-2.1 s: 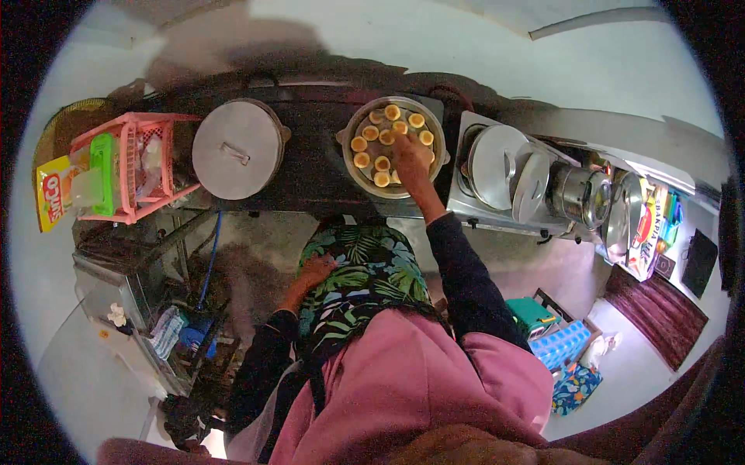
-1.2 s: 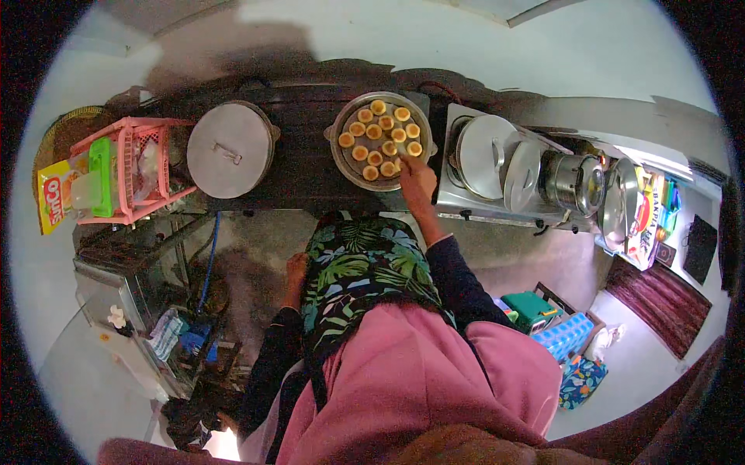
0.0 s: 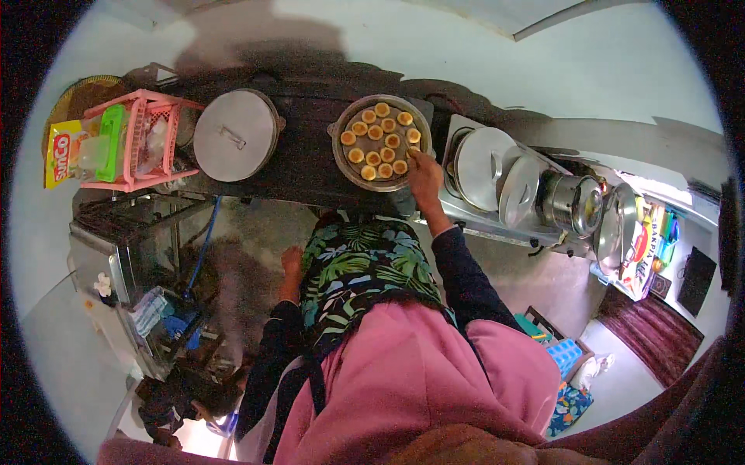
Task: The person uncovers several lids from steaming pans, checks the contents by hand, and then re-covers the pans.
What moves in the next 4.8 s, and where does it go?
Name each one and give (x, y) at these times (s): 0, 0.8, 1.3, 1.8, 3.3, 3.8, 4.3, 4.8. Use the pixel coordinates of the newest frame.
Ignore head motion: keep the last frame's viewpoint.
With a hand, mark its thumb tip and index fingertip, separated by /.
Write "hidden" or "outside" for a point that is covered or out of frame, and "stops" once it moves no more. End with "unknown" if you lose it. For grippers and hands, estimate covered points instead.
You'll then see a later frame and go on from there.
metal fork: (406, 143) (398, 145) (406, 161) (393, 177) (398, 130) (383, 126) (395, 136) (377, 139)
left hand: (301, 248)/(298, 248) (309, 260)/(306, 256) (310, 265)/(307, 261) (314, 260)/(311, 256) stops
right hand: (411, 161)/(412, 152) (403, 156)/(405, 149) (410, 170)/(412, 164) (402, 183)/(403, 175) (409, 142)/(408, 136) (392, 137)/(389, 128) (402, 140)/(403, 133) (386, 147)/(386, 141)

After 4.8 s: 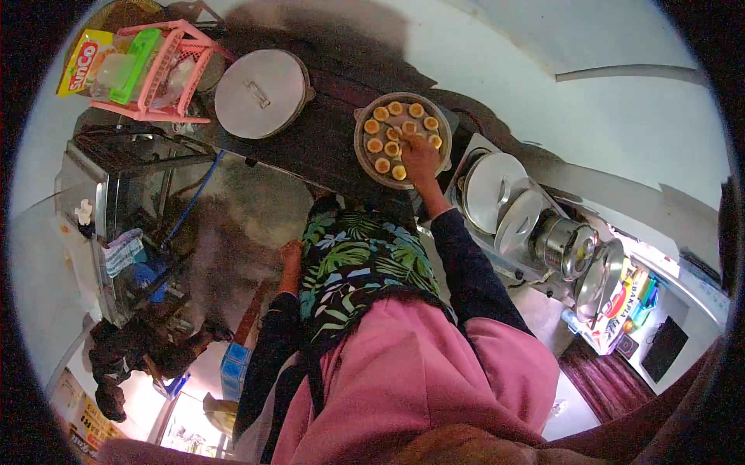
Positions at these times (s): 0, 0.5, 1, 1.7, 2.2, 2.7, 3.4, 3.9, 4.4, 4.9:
round aluminium lid with handle: (520, 222) (520, 222) (520, 222) (520, 222) (520, 222) (520, 222) (516, 217) (518, 223) (516, 224) (501, 203)
metal fork: (398, 134) (403, 138) (408, 133) (438, 148) (416, 162) (418, 190) (524, 215) (527, 226) (525, 224) (512, 206)
left hand: (301, 242)/(299, 239) (305, 240)/(304, 240) (298, 237)/(300, 234) (298, 238)/(295, 238) (299, 237)/(297, 241) (305, 238)/(302, 240) (299, 236)/(296, 234) (300, 235)/(298, 232) (282, 233)/(281, 235) (271, 231)/(270, 233)
right hand: (405, 144)/(406, 138) (404, 151)/(408, 146) (406, 141)/(410, 140) (440, 161)/(443, 156) (426, 178)/(424, 169) (425, 195)/(423, 184) (521, 220)/(529, 212) (519, 231)/(520, 234) (524, 231)/(523, 232) (502, 216)/(510, 213)

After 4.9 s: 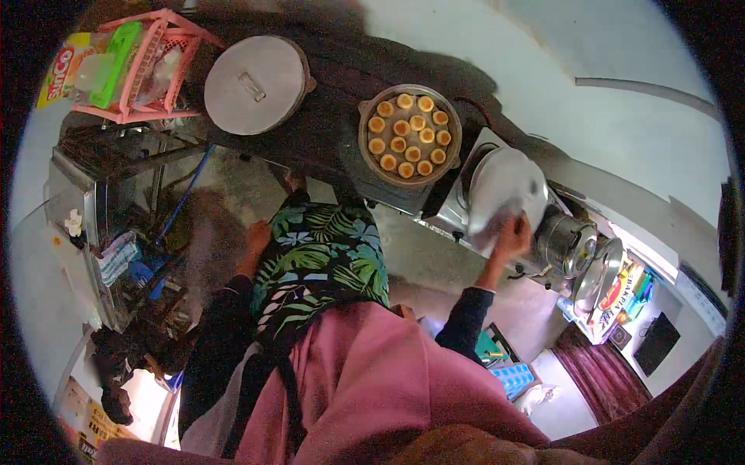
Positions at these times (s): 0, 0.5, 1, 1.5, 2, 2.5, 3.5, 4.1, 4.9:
round aluminium lid with handle: (508, 202) (412, 136) stops
round aluminium lid with handle: (482, 177) (482, 177) (482, 177) (482, 177) (516, 197) (518, 201) (503, 192) (514, 200) (514, 200)
round dull aluminium lid with handle: (255, 85) (255, 85) (255, 85) (255, 85) (255, 85) (255, 85) (255, 85) (249, 85) (496, 185)
metal fork: (519, 206) (416, 119) (419, 120) (466, 141) (528, 181) (528, 183) (514, 173) (241, 75) (518, 171)
left hand: (265, 227)/(263, 230) (255, 225)/(253, 225) (258, 220)/(257, 218) (257, 222)/(258, 220) (277, 221)/(277, 222) (285, 220)/(283, 224) (267, 229)/(264, 223) (263, 235)/(260, 230) (239, 212)/(238, 217)
right hand: (508, 215)/(516, 212) (421, 144)/(426, 131) (419, 142)/(425, 130) (454, 158)/(461, 152) (520, 195)/(526, 203) (524, 201)/(528, 204) (510, 192)/(515, 192) (258, 92)/(270, 83) (488, 178)/(492, 187)

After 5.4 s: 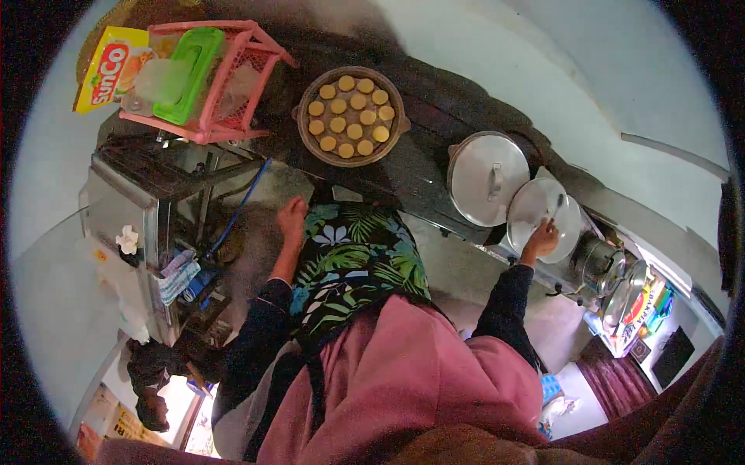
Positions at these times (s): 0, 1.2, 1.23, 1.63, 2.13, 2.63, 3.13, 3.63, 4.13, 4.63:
round aluminium lid with handle: (567, 229) (567, 229) (567, 229) (567, 229) (567, 229) (567, 229) (567, 229) (555, 220) (545, 211) (441, 157)
round dull aluminium lid with handle: (540, 219) (546, 226) (543, 222) (540, 211) (358, 121) (342, 121) (360, 115) stops
metal fork: (556, 208) (558, 219) (553, 215) (546, 204) (344, 113) (331, 115) (464, 165) (556, 209) (542, 208) (420, 151)
left hand: (301, 200)/(301, 196) (286, 201)/(291, 198) (286, 205)/(291, 203) (318, 238)/(320, 234) (300, 241)/(301, 238) (279, 265)/(283, 263) (301, 222)/(303, 223) (369, 234)/(366, 227) (385, 236)/(388, 239) (345, 229)/(354, 227)
right hand: (546, 219)/(550, 222) (548, 226)/(549, 232) (548, 230)/(548, 236) (535, 216)/(538, 221) (360, 125)/(375, 126) (347, 124)/(360, 123) (472, 189)/(475, 188) (553, 224)/(556, 225) (541, 223)/(546, 218) (440, 163)/(445, 158)

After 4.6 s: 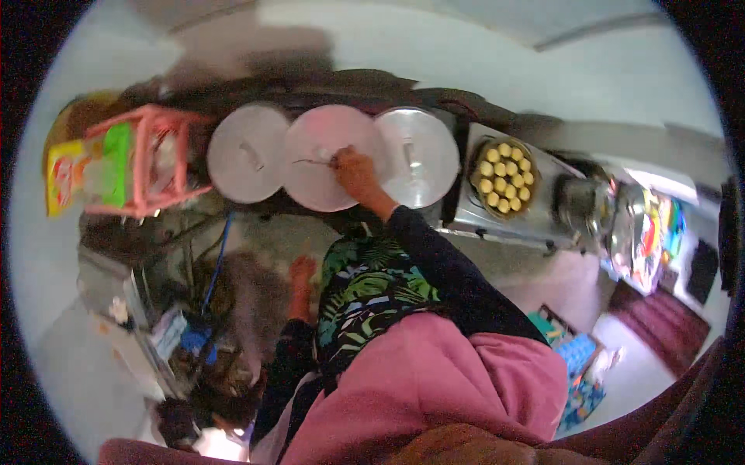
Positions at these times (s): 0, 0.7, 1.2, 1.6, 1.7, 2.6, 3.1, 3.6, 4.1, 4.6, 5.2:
metal fork: (312, 162) (508, 202) (520, 190) (518, 192) (525, 197) (515, 184) (519, 184) (522, 191) (522, 194) (524, 211) (520, 213)
small round yellow pastry: hidden (491, 163) (491, 163) (491, 163) (491, 163) (495, 162) (501, 162) (508, 168) (516, 166) stops
left hand: (299, 256)/(308, 251) (436, 210)/(435, 203) (504, 185)/(503, 179) (500, 183)/(498, 178) (495, 182)/(493, 177) (497, 174)/(491, 166) (497, 172)/(491, 164) (496, 172)/(489, 170) (495, 180)/(492, 174) (493, 172)/(490, 160) (437, 261)/(434, 253)
right hand: (336, 165)/(340, 158) (499, 219)/(499, 216) (519, 207)/(520, 204) (521, 209)/(519, 205) (523, 210)/(523, 206) (517, 197)/(518, 191) (520, 194)/(520, 190) (525, 201)/(524, 198) (527, 210)/(525, 205) (530, 210)/(530, 206) (535, 211)/(535, 210)

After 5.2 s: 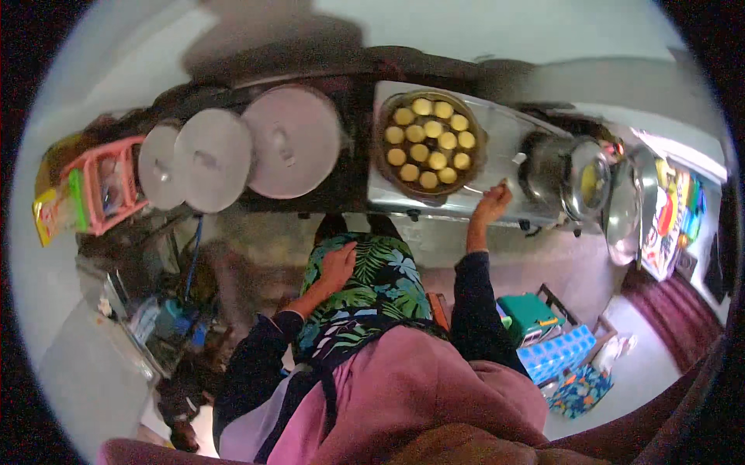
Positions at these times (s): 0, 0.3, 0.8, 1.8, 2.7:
round aluminium lid with handle: (212, 160) (212, 160) (215, 160) (435, 140) (436, 144)
metal fork: (475, 189) (356, 145) (192, 167) (441, 121) (444, 134)
left hand: (355, 254)/(355, 243) (307, 243)/(305, 232) (266, 263)/(265, 254) (310, 265)/(306, 255) (316, 261)/(311, 251)
right hand: (496, 186)/(499, 184) (355, 165)/(361, 157) (213, 167)/(219, 153) (442, 142)/(451, 151) (433, 147)/(442, 146)

